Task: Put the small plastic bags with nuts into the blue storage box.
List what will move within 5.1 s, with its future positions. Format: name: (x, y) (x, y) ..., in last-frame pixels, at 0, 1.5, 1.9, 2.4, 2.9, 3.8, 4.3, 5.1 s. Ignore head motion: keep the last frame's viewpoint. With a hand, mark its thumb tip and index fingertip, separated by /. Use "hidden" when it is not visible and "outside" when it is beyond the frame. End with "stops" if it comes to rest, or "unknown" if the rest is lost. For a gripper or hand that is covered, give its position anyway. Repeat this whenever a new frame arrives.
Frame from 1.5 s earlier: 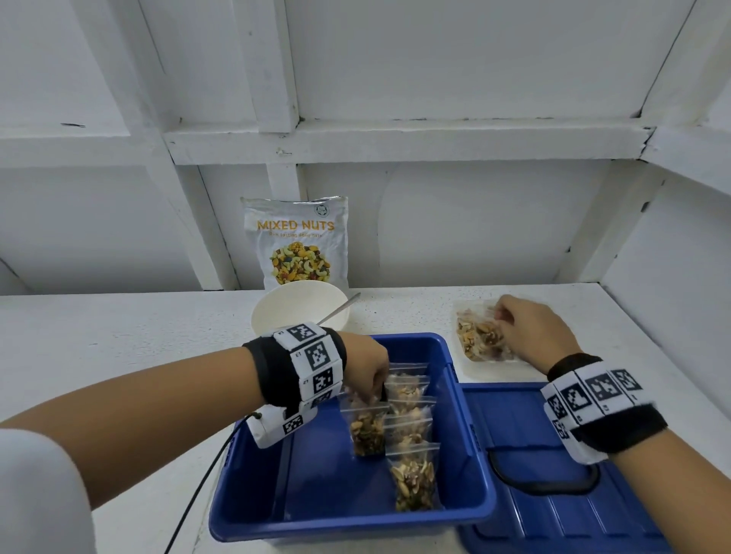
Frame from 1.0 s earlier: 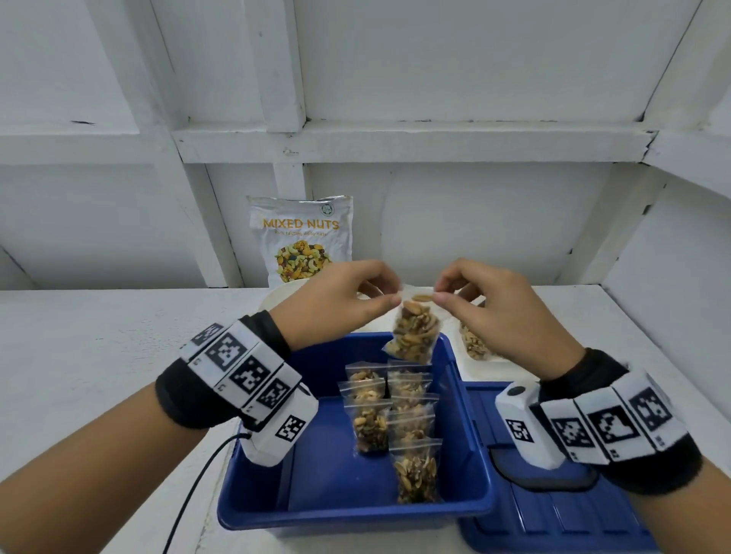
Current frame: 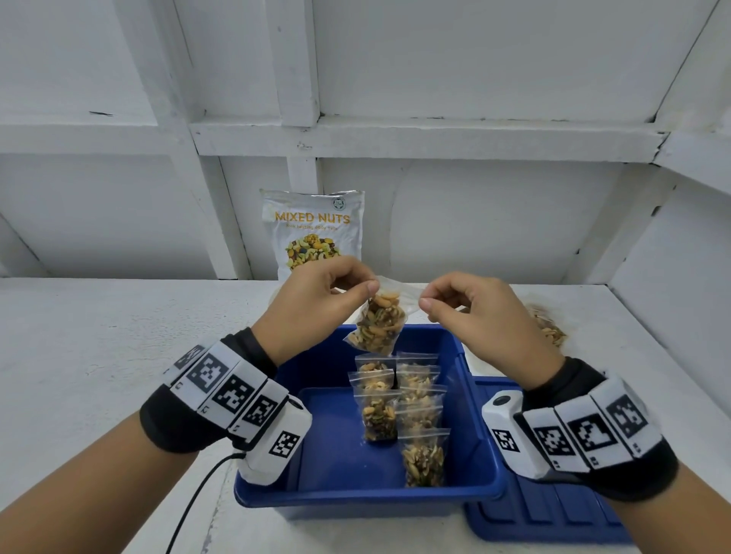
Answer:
small plastic bag of nuts: (380, 319) (401, 335) (407, 342) (382, 403) (379, 428) (379, 438) stops
small plastic bag of nuts: hidden hidden hidden hidden (507, 333) (458, 305) (419, 339) (391, 334)
left hand: (375, 282)/(380, 287) (400, 302)/(398, 308) (408, 310)/(404, 314) (383, 373)/(381, 374) (373, 393)/(374, 394) (377, 408)/(374, 398) (396, 310)/(402, 298) (382, 299)/(388, 299)
right hand: (419, 296)/(415, 300) (414, 309)/(413, 313) (413, 315)/(413, 320) (505, 305)/(500, 308) (496, 314)/(492, 313) (469, 285)/(469, 289) (432, 309)/(427, 315) (425, 307)/(421, 316)

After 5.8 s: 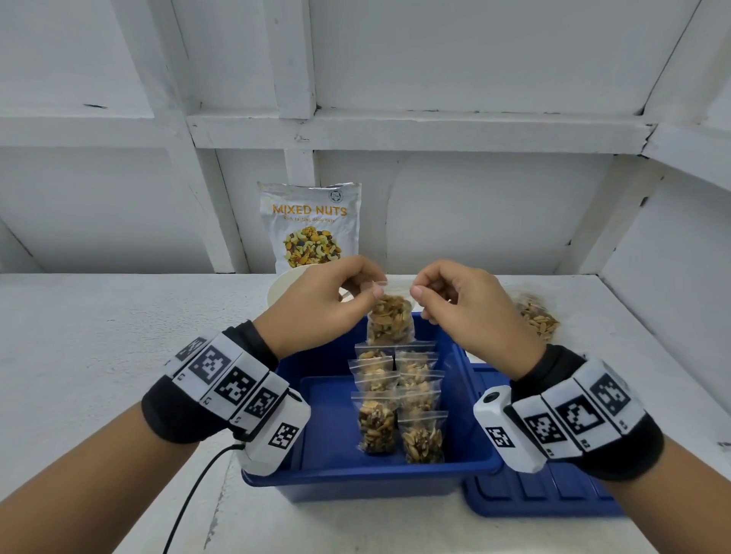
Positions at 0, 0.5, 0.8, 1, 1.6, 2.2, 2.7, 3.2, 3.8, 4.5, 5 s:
small plastic bag of nuts: (389, 316) (385, 321) (394, 323) (394, 326) (390, 341) (375, 437) stops
small plastic bag of nuts: (543, 323) (543, 323) (543, 323) (543, 323) (543, 323) (543, 323) (535, 316) (531, 297) (421, 271) (361, 286) (353, 296)
left hand: (382, 286)/(387, 283) (387, 286)/(386, 289) (392, 288)/(389, 294) (394, 292)/(390, 298) (402, 311)/(393, 315) (373, 410)/(372, 412) (374, 408)/(373, 412) (404, 395)/(397, 389) (399, 256)/(404, 258) (352, 261)/(361, 262) (352, 265)/(357, 274)
right hand: (409, 285)/(408, 291) (409, 291)/(406, 294) (412, 294)/(409, 298) (406, 296)/(403, 297) (401, 311)/(400, 316) (512, 300)/(511, 293) (555, 313)/(557, 302) (531, 276)/(530, 283) (415, 255)/(417, 260) (392, 261)/(392, 271) (383, 269)/(380, 271)

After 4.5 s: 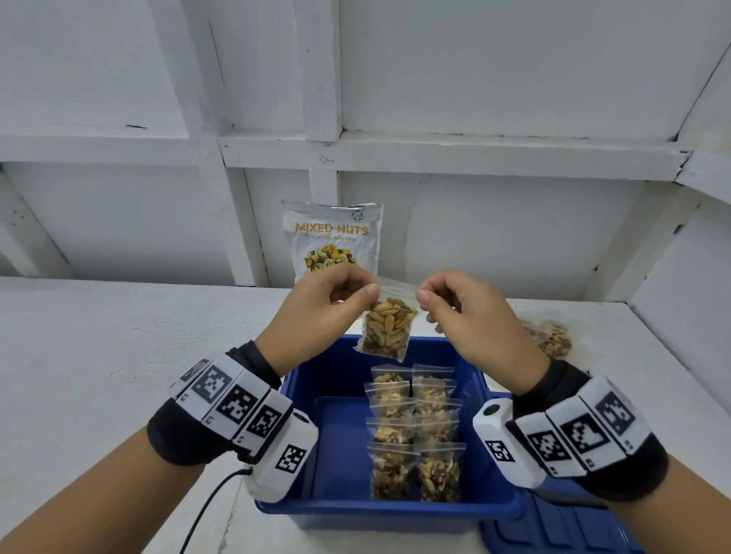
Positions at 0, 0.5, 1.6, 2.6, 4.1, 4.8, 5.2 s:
small plastic bag of nuts: (387, 323) (377, 332) (389, 335) (364, 360) (348, 388) stops
small plastic bag of nuts: hidden hidden hidden hidden (473, 306) (373, 327) (384, 323)
left hand: (374, 287)/(383, 288) (374, 291)/(379, 300) (393, 301)/(392, 303) (369, 328)/(368, 335) (348, 344)/(352, 337) (375, 293)/(378, 295) (369, 285)/(372, 292)
right hand: (415, 288)/(415, 299) (405, 296)/(402, 299) (402, 305)/(399, 310) (393, 318)/(389, 318) (483, 277)/(482, 279) (394, 302)/(391, 302) (410, 297)/(412, 304)

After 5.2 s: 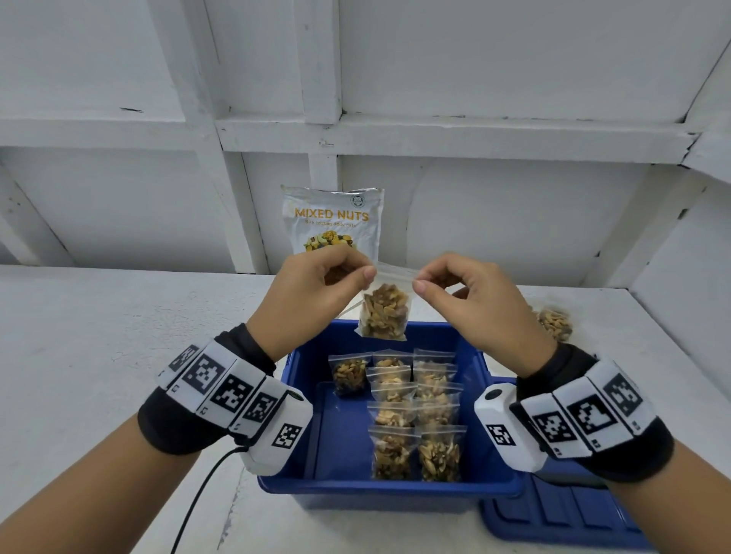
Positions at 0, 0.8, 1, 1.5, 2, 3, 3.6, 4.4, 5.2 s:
small plastic bag of nuts: (385, 306) (390, 317) (386, 316) (390, 321) (391, 324) (348, 353) (345, 385) stops
small plastic bag of nuts: hidden hidden hidden hidden hidden hidden (496, 322) (494, 316) (407, 306)
left hand: (370, 269)/(374, 275) (384, 281)/(390, 279) (384, 277)/(385, 281) (395, 283)/(395, 286) (393, 284)/(395, 286) (361, 322)/(356, 327) (346, 362)/(349, 366) (347, 360)/(349, 363) (401, 273)/(404, 275)
right hand: (412, 280)/(414, 287) (410, 281)/(408, 289) (406, 281)/(404, 289) (402, 289)/(400, 293) (399, 289)/(395, 294) (446, 284)/(436, 281) (507, 303)/(502, 286) (501, 292)/(497, 297) (420, 267)/(422, 272)

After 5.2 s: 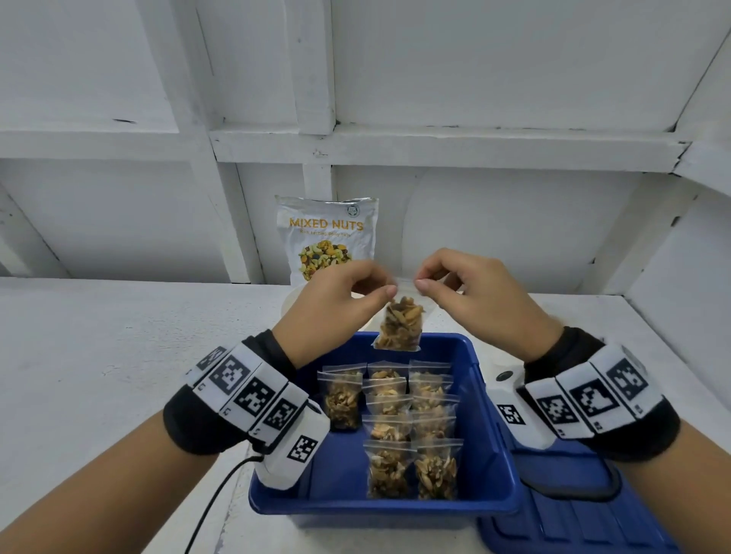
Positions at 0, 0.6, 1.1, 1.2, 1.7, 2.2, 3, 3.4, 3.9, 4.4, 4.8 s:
small plastic bag of nuts: (401, 319) (395, 322) (388, 325) (387, 328) (386, 328) (387, 332) (369, 325) (366, 368) (352, 422) (355, 423) (350, 431)
small plastic bag of nuts: hidden hidden hidden hidden hidden hidden hidden hidden (550, 338) (546, 338) (497, 294)
left hand: (394, 286)/(397, 288) (376, 283)/(384, 289) (382, 288)/(384, 292) (381, 289)/(385, 291) (385, 292)/(385, 297) (387, 294)/(392, 299) (375, 285)/(376, 289) (359, 324)/(358, 331) (342, 394)/(341, 395) (343, 385)/(337, 389) (349, 371)/(349, 365)
right hand: (413, 280)/(415, 284) (414, 288)/(412, 295) (408, 292)/(406, 291) (405, 294)/(406, 295) (401, 295)/(399, 296) (399, 298)/(399, 302) (401, 293)/(404, 302) (401, 315)/(397, 316) (554, 328)/(558, 313) (563, 327)/(560, 328) (518, 270)/(513, 270)

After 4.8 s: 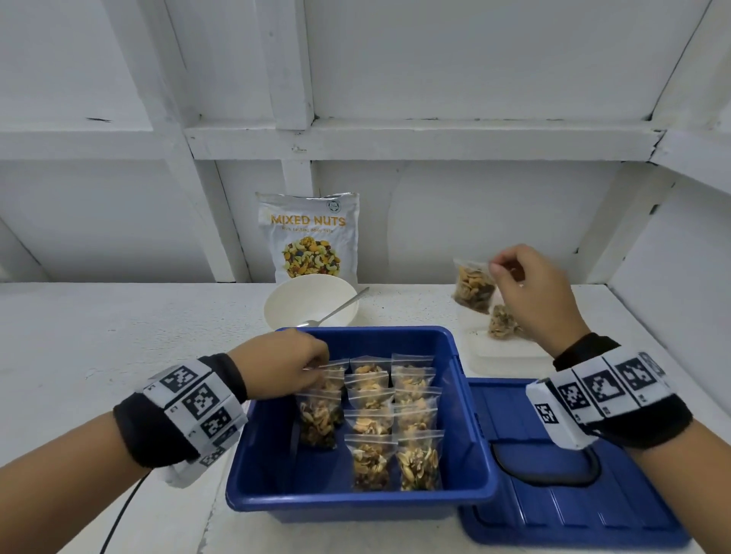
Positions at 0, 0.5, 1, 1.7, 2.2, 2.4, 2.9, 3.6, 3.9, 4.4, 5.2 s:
small plastic bag of nuts: (474, 286) (379, 336) (364, 339) (366, 344) (366, 345) (364, 348) (367, 355) (340, 367) (315, 412) (315, 442) (314, 448)
small plastic bag of nuts: (501, 321) (501, 321) (501, 321) (501, 321) (501, 321) (501, 321) (501, 321) (501, 321) (501, 321) (495, 322) (414, 300)
left hand: (330, 367)/(330, 361) (357, 304)/(362, 307) (354, 304)/(360, 309) (358, 311)/(361, 318) (361, 312)/(362, 319) (361, 313)/(360, 319) (370, 320)/(369, 326) (339, 341)/(341, 347) (321, 387)/(319, 393) (318, 403)/(320, 404) (328, 400)/(331, 390)
right hand: (494, 262)/(490, 261) (394, 299)/(390, 305) (394, 308)/(388, 309) (386, 317)/(384, 317) (385, 319)/(382, 327) (379, 319)/(376, 325) (382, 326)/(379, 331) (405, 316)/(395, 309) (479, 291)/(475, 289) (515, 311)/(512, 291) (445, 267)/(443, 267)

